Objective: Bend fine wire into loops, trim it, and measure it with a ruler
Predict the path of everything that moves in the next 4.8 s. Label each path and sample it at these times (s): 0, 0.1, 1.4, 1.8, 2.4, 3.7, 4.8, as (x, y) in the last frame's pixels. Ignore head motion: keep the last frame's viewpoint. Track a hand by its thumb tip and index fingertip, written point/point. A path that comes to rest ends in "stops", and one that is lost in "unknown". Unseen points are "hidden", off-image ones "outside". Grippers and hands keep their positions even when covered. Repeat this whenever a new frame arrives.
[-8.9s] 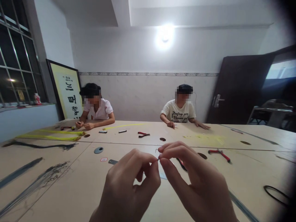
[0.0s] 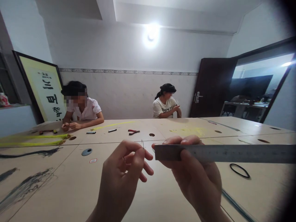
fine wire piece: (143, 145) (144, 146) (157, 154) (155, 156) (153, 154) (159, 160) (160, 160)
steel ruler: (227, 154) (225, 155) (200, 103) (192, 105) (236, 147) (231, 166) (235, 166)
left hand: (143, 147)/(146, 158) (144, 148)/(148, 160) (151, 161)/(157, 168) (148, 164)/(155, 172) (147, 160)/(154, 169) (151, 165)/(164, 170) (152, 165)/(163, 172)
right hand: (180, 147)/(183, 146) (181, 149)/(184, 149) (159, 155)/(158, 165) (157, 156)/(157, 167) (195, 143)/(189, 158) (175, 156)/(186, 163) (177, 157)/(187, 166)

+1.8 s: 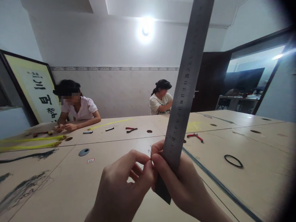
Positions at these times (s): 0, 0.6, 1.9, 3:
fine wire piece: (150, 152) (147, 151) (153, 157) (154, 157)
steel ruler: (186, 99) (230, 139) (225, 159) (229, 159)
left hand: (142, 161)/(150, 169) (141, 158)/(148, 166) (145, 162)/(157, 167) (146, 162)/(157, 169)
right hand: (152, 152)/(151, 164) (188, 137)/(183, 153) (168, 152)/(180, 159) (170, 153)/(181, 161)

